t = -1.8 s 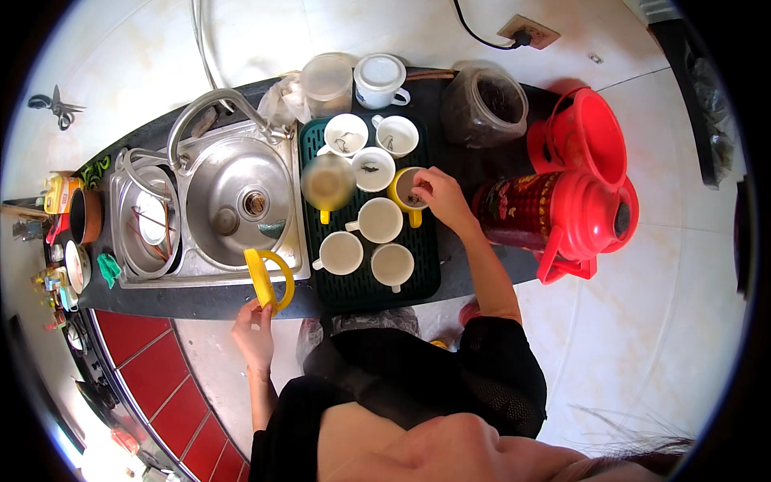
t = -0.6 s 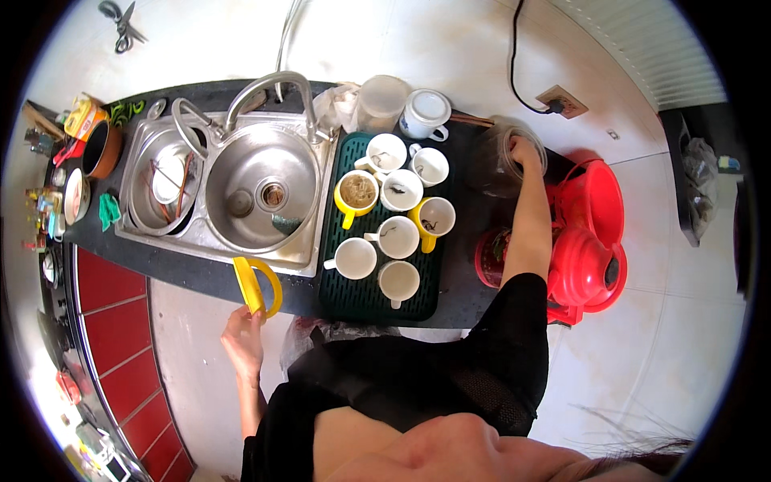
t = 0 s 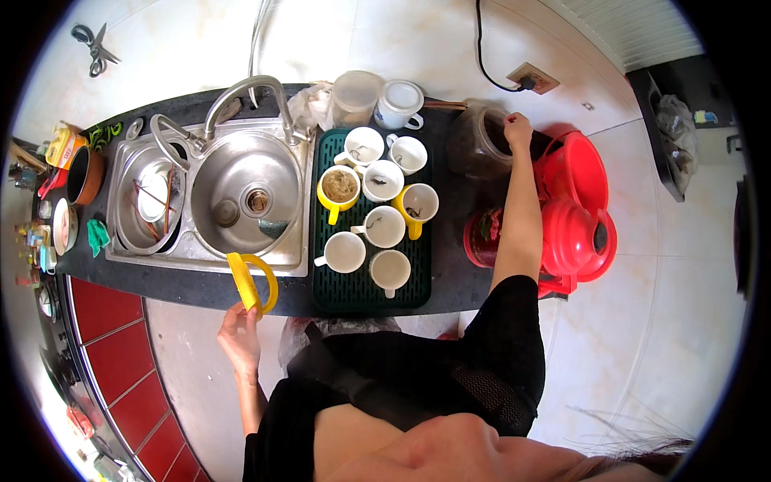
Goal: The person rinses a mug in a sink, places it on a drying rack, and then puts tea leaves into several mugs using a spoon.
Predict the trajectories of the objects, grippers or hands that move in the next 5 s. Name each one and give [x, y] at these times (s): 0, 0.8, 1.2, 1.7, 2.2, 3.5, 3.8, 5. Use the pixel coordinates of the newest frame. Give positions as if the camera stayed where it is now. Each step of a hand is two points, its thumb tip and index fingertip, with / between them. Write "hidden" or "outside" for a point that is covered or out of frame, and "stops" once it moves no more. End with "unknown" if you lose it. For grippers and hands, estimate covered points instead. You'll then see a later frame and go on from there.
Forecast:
yellow jar lid with handle: [248, 282] [239, 301] [254, 279] [258, 268] [254, 272] [257, 269] [258, 270] [245, 284]
left hand: [252, 309]/[248, 304] [252, 327]/[246, 322] [259, 307]/[253, 301] [261, 298]/[257, 291] [258, 300]/[255, 294] [260, 296]/[257, 290] [261, 297]/[257, 290] [251, 308]/[246, 303]
right hand: [505, 118]/[505, 118] [502, 126]/[500, 123] [509, 124]/[511, 122] [429, 198]/[423, 191] [362, 249]/[355, 242] [399, 271]/[395, 265] [409, 264]/[404, 260] [514, 121]/[514, 118]

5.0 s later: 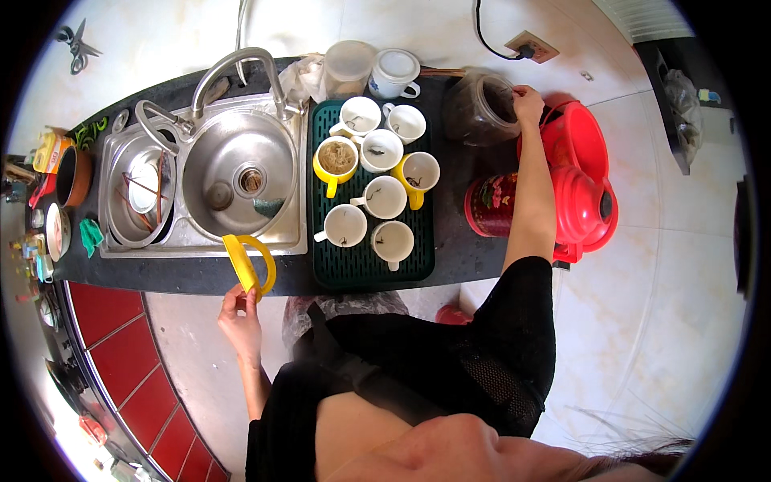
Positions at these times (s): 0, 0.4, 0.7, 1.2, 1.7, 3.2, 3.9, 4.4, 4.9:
yellow jar lid with handle: [245, 265] [243, 265] [242, 266] [244, 264] [251, 257] [259, 235] [255, 241] [361, 181] [537, 103]
left hand: [252, 291]/[246, 285] [251, 293]/[246, 286] [251, 294]/[245, 287] [252, 293]/[246, 286] [256, 285]/[252, 278] [263, 268]/[258, 261] [263, 277]/[257, 271] [354, 229]/[356, 218] [314, 250]/[312, 238]
right hand: [514, 91]/[514, 88] [500, 92]/[503, 92] [382, 201]/[380, 195] [350, 252]/[345, 241] [402, 244]/[395, 234] [523, 86]/[526, 86] [406, 126]/[404, 121] [379, 203]/[390, 153] [535, 91]/[536, 79]

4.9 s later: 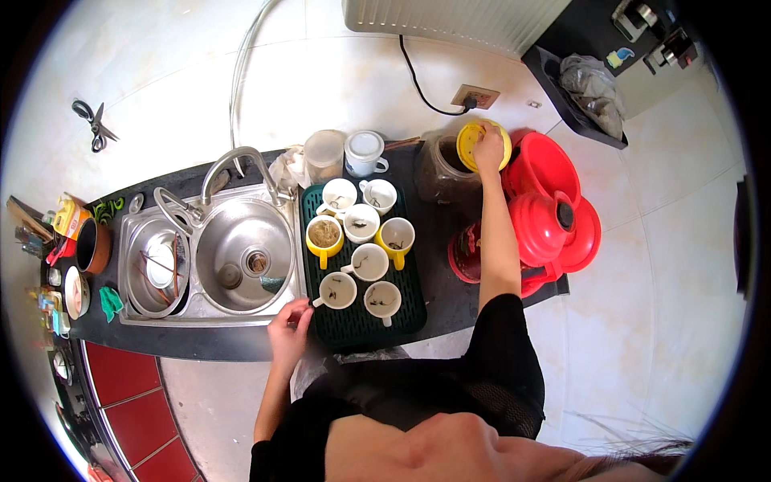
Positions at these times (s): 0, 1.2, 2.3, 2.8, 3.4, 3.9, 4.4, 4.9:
yellow jar lid with handle: [482, 146] [447, 151] [457, 149] stops
white mug lid: [365, 145] [365, 145] [356, 147] [274, 319] [287, 328] [296, 329] stops
pair of brown wooden chopsticks: [404, 143] [404, 143] [388, 144] [374, 144] [393, 141] [406, 148] [401, 193] [388, 204]
clump of pale yellow shreds: hidden hidden hidden hidden [362, 153] [359, 147] [345, 185] [336, 192]
left hand: [309, 313]/[306, 303] [281, 331]/[276, 323] [349, 164]/[346, 156] [277, 336]/[272, 333] [297, 348]/[293, 342] [310, 353]/[303, 340] [301, 358]/[295, 342] [305, 218]/[304, 215]
right hand: [482, 135]/[480, 124] [450, 129]/[462, 120] [384, 134]/[381, 145] [368, 140]/[372, 143] [393, 132]/[392, 135] [415, 136]/[409, 142] [409, 181]/[403, 188] [392, 195]/[387, 199]

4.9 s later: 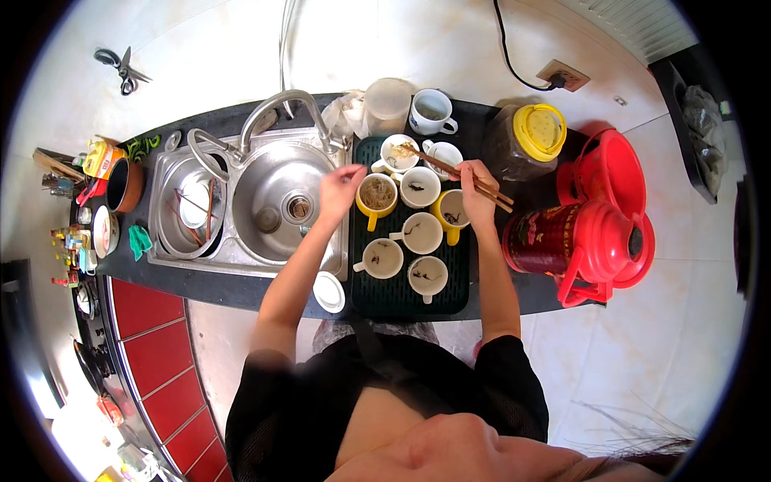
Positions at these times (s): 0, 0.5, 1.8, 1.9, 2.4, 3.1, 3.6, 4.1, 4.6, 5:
pair of brown wooden chopsticks: [461, 177] [463, 179] [480, 177] [483, 178] [496, 178] [467, 116] [471, 155] [472, 160] [492, 168] [494, 176]
clump of pale yellow shreds: [404, 151] [406, 149] [412, 141] [413, 141] [432, 138] [435, 113] stops
left hand: [363, 172]/[362, 168] [397, 148]/[394, 149] [380, 137]/[378, 139] [380, 137]/[378, 139] [378, 133]/[377, 133] [377, 135]/[378, 134] [390, 140]/[391, 137] [384, 136]/[385, 137] [374, 131]/[376, 133] [392, 140]/[392, 138]
right hand: [465, 166]/[458, 168] [465, 170]/[458, 172] [492, 171]/[481, 172] [493, 171]/[483, 173] [507, 172]/[497, 173] [463, 107]/[464, 109] [476, 139]/[464, 147] [482, 145]/[471, 155] [503, 155]/[492, 161] [497, 165]/[493, 168]

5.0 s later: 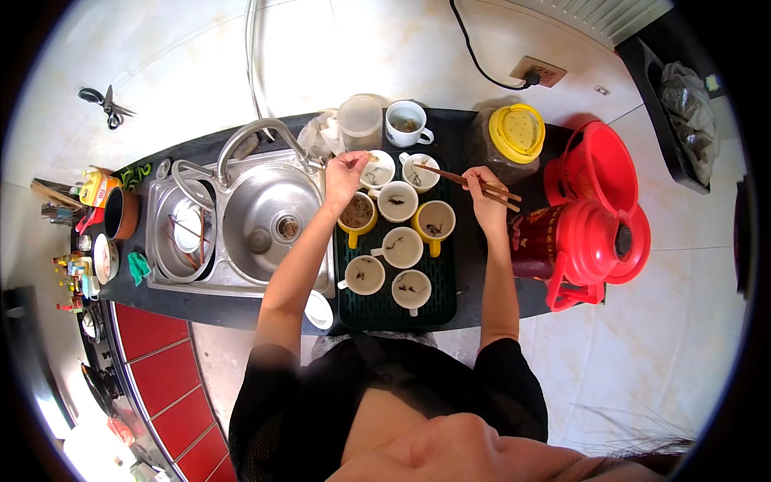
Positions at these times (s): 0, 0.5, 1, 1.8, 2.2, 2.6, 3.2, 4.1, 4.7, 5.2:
pair of brown wooden chopsticks: [467, 184] [464, 181] [432, 162] [430, 167] [432, 168] [450, 127] [427, 114] [456, 117] [471, 133] [465, 221]
clump of pale yellow shreds: [406, 124] [406, 124] [406, 124] [406, 124] [406, 124] [406, 124] [407, 125] [410, 120] [404, 118] [399, 190]
left hand: [366, 157]/[366, 155] [365, 160]/[365, 158] [364, 159]/[366, 159] [360, 159]/[360, 158] [351, 159]/[352, 159] [384, 195]/[382, 195] [403, 207]/[401, 205] [376, 192]/[373, 190] [374, 182]/[372, 180] [394, 202]/[388, 195]
right hand: [471, 173]/[467, 176] [463, 170]/[464, 173] [436, 146]/[431, 155] [432, 151]/[429, 163] [430, 155]/[427, 161] [448, 115]/[446, 122] [414, 103]/[417, 109] [458, 103]/[452, 110] [493, 124]/[483, 129] [487, 212]/[474, 218]

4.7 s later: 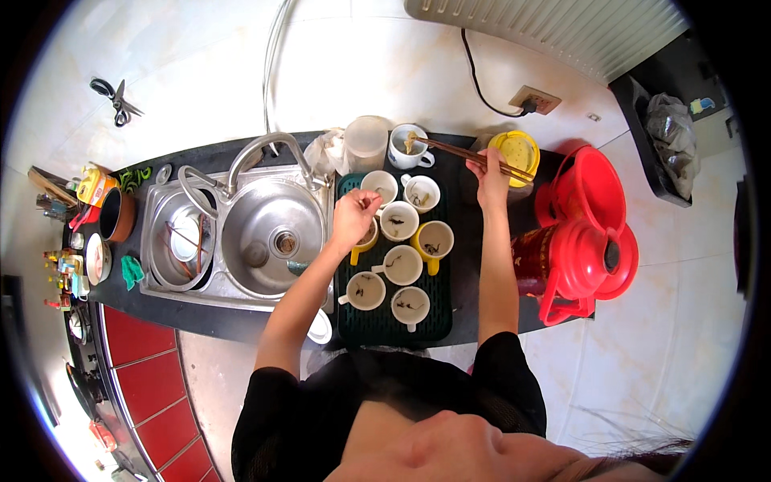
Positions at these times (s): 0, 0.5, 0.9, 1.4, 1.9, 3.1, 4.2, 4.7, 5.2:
pair of brown wooden chopsticks: [472, 158] [464, 240] [467, 250] [471, 249] [484, 257] [466, 251] [458, 247] [490, 266] [489, 270]
clump of pale yellow shreds: [411, 141] [403, 210] [408, 216] [407, 212] [429, 217] [408, 226] hidden [435, 236] [438, 240]
left hand: [379, 201]/[377, 199] [397, 221]/[391, 214] [398, 221]/[395, 214] [389, 215]/[387, 211] [387, 211]/[385, 209] [384, 208]/[382, 205] [395, 217]/[392, 214] [424, 240]/[423, 230] [425, 236]/[425, 229]
right hand: [493, 150]/[483, 154] [485, 232]/[473, 237] [487, 243]/[474, 247] [491, 242]/[479, 245] [505, 252]/[492, 254] [477, 238]/[465, 245] [455, 235]/[457, 240] [498, 253]/[488, 260] [504, 259]/[493, 266]

